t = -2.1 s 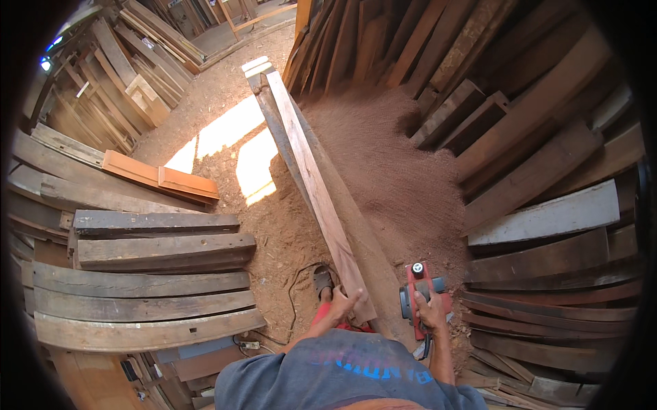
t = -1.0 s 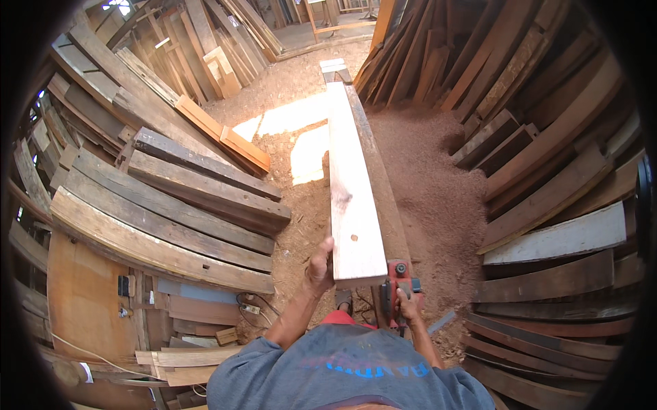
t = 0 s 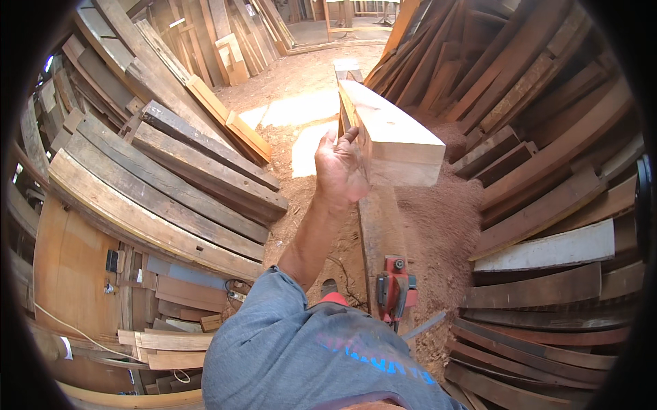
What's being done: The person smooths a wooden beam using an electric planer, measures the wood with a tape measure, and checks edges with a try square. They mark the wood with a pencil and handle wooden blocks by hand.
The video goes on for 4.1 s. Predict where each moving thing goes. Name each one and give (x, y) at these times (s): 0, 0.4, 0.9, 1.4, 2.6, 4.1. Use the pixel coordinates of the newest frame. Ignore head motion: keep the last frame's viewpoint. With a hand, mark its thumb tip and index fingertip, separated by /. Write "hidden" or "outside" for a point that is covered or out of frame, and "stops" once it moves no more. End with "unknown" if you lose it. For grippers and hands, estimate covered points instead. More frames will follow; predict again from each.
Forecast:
long pale wooden beam: (388, 128) (357, 165) (331, 168) (326, 177) (322, 181) (325, 174)
yellow tape measure: hidden hidden (421, 251) (354, 211) (377, 220) (377, 177)
left hand: (334, 131)/(362, 125) (338, 186)/(354, 180) (307, 219)/(314, 207) (306, 220)/(305, 206) (296, 212)/(295, 212) (307, 196)/(309, 188)
right hand: (418, 347)/(429, 346) (426, 352)/(436, 352) (432, 240)/(422, 233) (345, 215)/(358, 196) (377, 234)/(372, 216) (373, 182)/(372, 173)

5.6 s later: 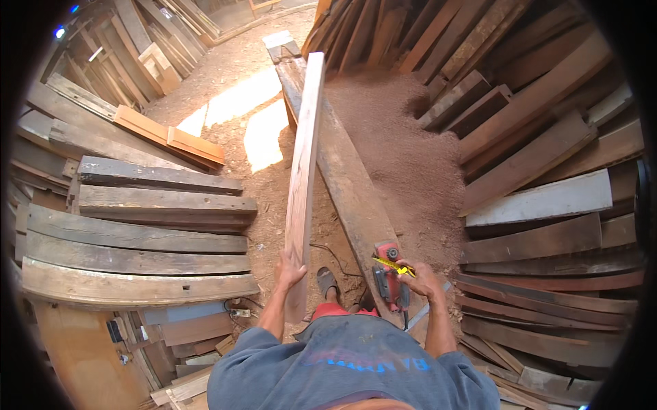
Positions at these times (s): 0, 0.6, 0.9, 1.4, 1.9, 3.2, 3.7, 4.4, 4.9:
long pale wooden beam: (303, 174) (319, 214) (327, 221) (329, 222) (326, 219) (341, 178) (337, 184) (324, 183) (333, 183)
yellow tape measure: (404, 271) (364, 146) (339, 114) (349, 114) (355, 115) hidden (423, 347) stops
left hand: (304, 268)/(284, 247) (274, 337)/(280, 338) (274, 346)/(282, 346) (275, 347)/(282, 349) (276, 347)/(281, 349) (316, 258)/(300, 242) (293, 279)/(295, 276) (346, 293)/(351, 289) (350, 247)/(342, 246)
right hand: (398, 278)/(396, 264) (373, 159)/(376, 151) (351, 123)/(350, 117) (357, 121)/(358, 113) (363, 124)/(363, 114) (418, 355)/(423, 356) (436, 282)/(444, 277) (350, 292)/(363, 292) (385, 249)/(391, 241)

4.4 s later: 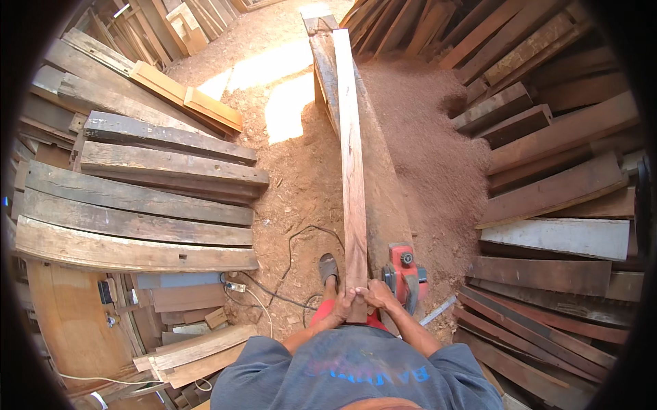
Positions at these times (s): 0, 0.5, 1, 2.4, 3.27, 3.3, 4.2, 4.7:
long pale wooden beam: (352, 169) (362, 172) (358, 170) (349, 148) (369, 163) (371, 161) (361, 124) (413, 162)
red electric planer: (404, 277) (402, 279) (403, 278) (400, 408) hidden hidden hidden hidden
left hand: (352, 290)/(358, 286) (366, 243)/(357, 239) (362, 240)/(361, 237) (356, 212)/(347, 217) (380, 240)/(368, 237) (381, 242)/(370, 236) (302, 334)/(306, 336) (258, 327)/(262, 330)
right hand: (356, 289)/(369, 292) (405, 255)/(412, 247) (397, 297)/(403, 290) outside (467, 286)/(473, 282) (464, 269)/(472, 264) (387, 217)/(401, 192) (414, 210)/(440, 197)

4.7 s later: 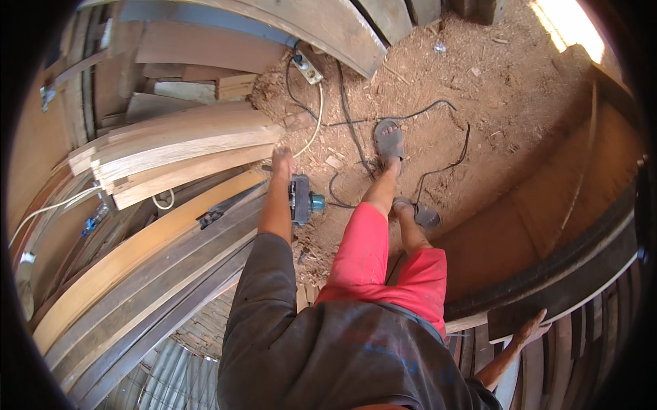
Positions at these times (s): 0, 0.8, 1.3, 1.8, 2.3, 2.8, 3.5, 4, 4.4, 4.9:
long pale wooden beam: (580, 287) (592, 277) (605, 279) (605, 279) (605, 279) (605, 279) (565, 257) (556, 256) (569, 251) (562, 258)
wooden marking gauge: (297, 123) (325, 132) (549, 330) (518, 395) (513, 393) (473, 370) (499, 319) (489, 328) (530, 299) (512, 307)
left hand: (286, 146)/(288, 150) (306, 162)/(308, 158) (482, 367)/(505, 365) outside outside/(542, 401) (477, 383)/(493, 380) (468, 322)/(481, 299) (463, 316)/(481, 293) (480, 313)/(484, 296) (478, 315)/(475, 302)
right hand: (545, 309)/(551, 318) (545, 308)/(550, 317) (554, 365)/(550, 311) outside/(542, 409) outside (479, 393)/(492, 362) (496, 326)/(516, 322) (490, 331)/(509, 328) (526, 315)/(541, 310) (511, 315)/(526, 309)

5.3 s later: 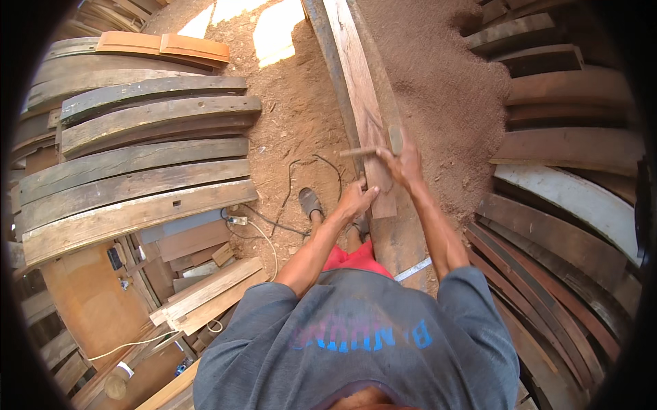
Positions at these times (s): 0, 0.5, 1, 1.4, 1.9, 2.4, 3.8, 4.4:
long pale wooden beam: (359, 92) (356, 82) (353, 66) (350, 55) (352, 47) (348, 40) (337, 2) outside
wooden marking gauge: (385, 146) (373, 89) (376, 98) (363, 53) (351, 12) (363, 52) outside outside
left hand: (376, 189)/(376, 186) (376, 198)/(370, 197) (372, 163)/(365, 157) (364, 144)/(352, 142) (362, 110)/(351, 104) (360, 98)/(357, 95) (338, 24)/(329, 30) outside
right hand: (380, 151)/(392, 131) (367, 97)/(378, 80) (367, 102)/(384, 83) (354, 58)/(369, 43) (342, 16)/(354, 8) (356, 57)/(371, 40) outside outside

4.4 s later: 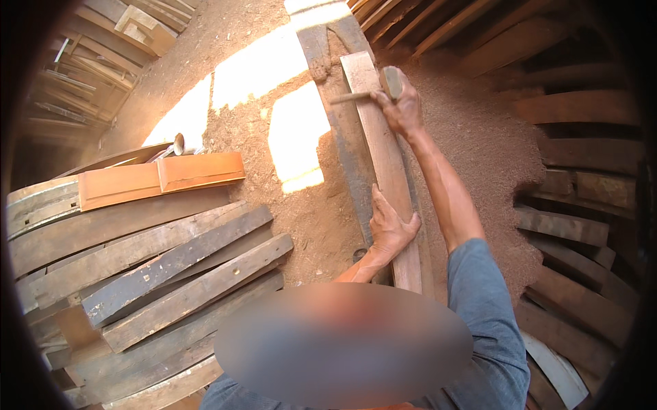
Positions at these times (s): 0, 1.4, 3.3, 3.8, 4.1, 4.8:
long pale wooden beam: (388, 169) (386, 173) (407, 249) (409, 283) (411, 287) (409, 276)
wooden marking gauge: (382, 88) (384, 106) (422, 275) (423, 321) (422, 286) (416, 387)
left hand: (414, 216)/(370, 187) (411, 216)/(369, 187) (407, 338)/(398, 313) (409, 355)/(404, 343) (409, 354)/(403, 342) (392, 340)/(391, 337)
right hand: (370, 98)/(381, 81) (374, 113)/(390, 87) (417, 282)/(431, 268) (416, 324)/(433, 309) (419, 293)/(432, 273) (424, 381)/(422, 374)

